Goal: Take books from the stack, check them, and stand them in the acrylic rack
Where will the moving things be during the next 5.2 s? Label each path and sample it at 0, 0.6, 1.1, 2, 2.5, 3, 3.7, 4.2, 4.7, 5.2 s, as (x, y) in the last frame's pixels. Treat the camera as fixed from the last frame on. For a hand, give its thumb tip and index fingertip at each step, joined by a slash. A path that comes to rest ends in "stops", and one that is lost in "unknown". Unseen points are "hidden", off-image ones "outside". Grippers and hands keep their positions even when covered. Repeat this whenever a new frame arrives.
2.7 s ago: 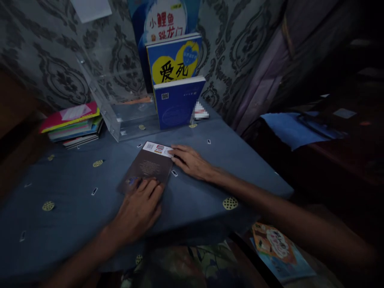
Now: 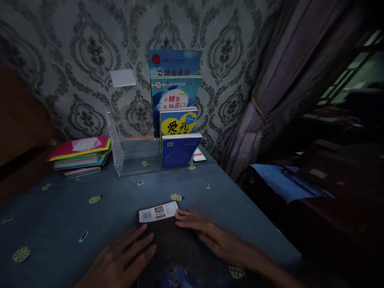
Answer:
dark paperback with gold title: (168, 248) (170, 193) (169, 189) (184, 139) (182, 143) (179, 143) (179, 143) (176, 147) (178, 148) (179, 150)
left hand: (143, 274)/(159, 247) (133, 189)/(146, 185) (152, 197)/(151, 185) (166, 147)/(168, 135) (167, 150)/(167, 144) (165, 149)/(163, 137) (165, 147)/(160, 129) (163, 149)/(158, 128) (164, 149)/(159, 130) (164, 148)/(159, 132)
right hand: (194, 233)/(176, 224) (180, 197)/(172, 192) (180, 195)/(177, 196) (194, 143)/(192, 139) (193, 148)/(192, 144) (190, 146)/(191, 145) (192, 147)/(190, 142) (191, 148)/(189, 142) (188, 148)/(188, 133) (190, 141)/(191, 127)

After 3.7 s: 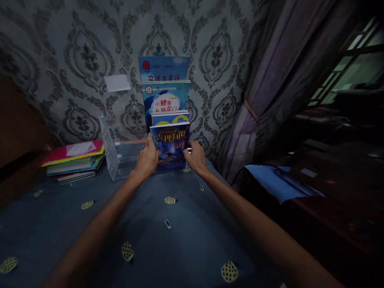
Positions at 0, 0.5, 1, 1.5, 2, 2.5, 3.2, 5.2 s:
left hand: (157, 150)/(152, 133) (156, 152)/(151, 132) (157, 152)/(151, 133) (157, 151)/(152, 135) (157, 152)/(153, 135) (155, 152)/(155, 140) (158, 144)/(152, 133) (157, 141)/(153, 133)
right hand: (185, 149)/(182, 145) (183, 151)/(181, 145) (180, 151)/(181, 136) (182, 144)/(183, 130) unknown

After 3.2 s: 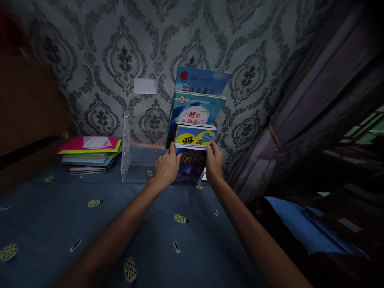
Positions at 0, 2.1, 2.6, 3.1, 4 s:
left hand: (179, 155)/(173, 142) (177, 151)/(173, 141) (177, 152)/(175, 142) (165, 162)/(165, 152) (142, 211)/(147, 204)

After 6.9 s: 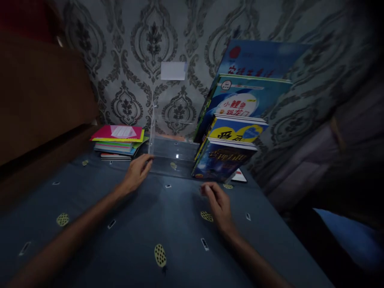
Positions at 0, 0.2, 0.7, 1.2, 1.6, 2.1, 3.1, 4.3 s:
left hand: (153, 161)/(158, 159) (180, 167)/(185, 156) (210, 166)/(205, 145) (209, 167)/(207, 147) (209, 166)/(207, 146) (214, 158)/(207, 138) (211, 155)/(206, 139) (212, 155)/(208, 138)
right hand: (207, 185)/(202, 190) (238, 175)/(237, 174) (244, 164)/(244, 155) (243, 165)/(243, 156) (247, 164)/(244, 157) (266, 139)/(249, 137) (258, 139)/(248, 140) (259, 143)/(255, 145)

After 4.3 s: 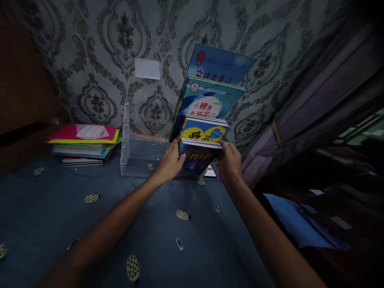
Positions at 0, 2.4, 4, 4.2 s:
right hand: (222, 141)/(218, 143) (224, 143)/(213, 141) stops

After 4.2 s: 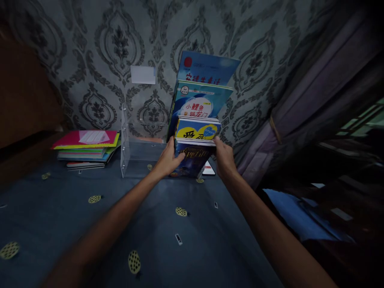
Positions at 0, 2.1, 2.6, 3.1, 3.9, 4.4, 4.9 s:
pink booklet with white label: (86, 138) (86, 138) (86, 138) (86, 138) (86, 139) (79, 145) (67, 158)
left hand: (184, 153)/(176, 134) (180, 161)/(176, 141) (181, 163)/(176, 140) (159, 168)/(161, 154) (102, 149)/(95, 146) (87, 153)/(92, 151) (67, 174)/(78, 169)
right hand: (215, 134)/(205, 141) (213, 147)/(204, 142) unknown

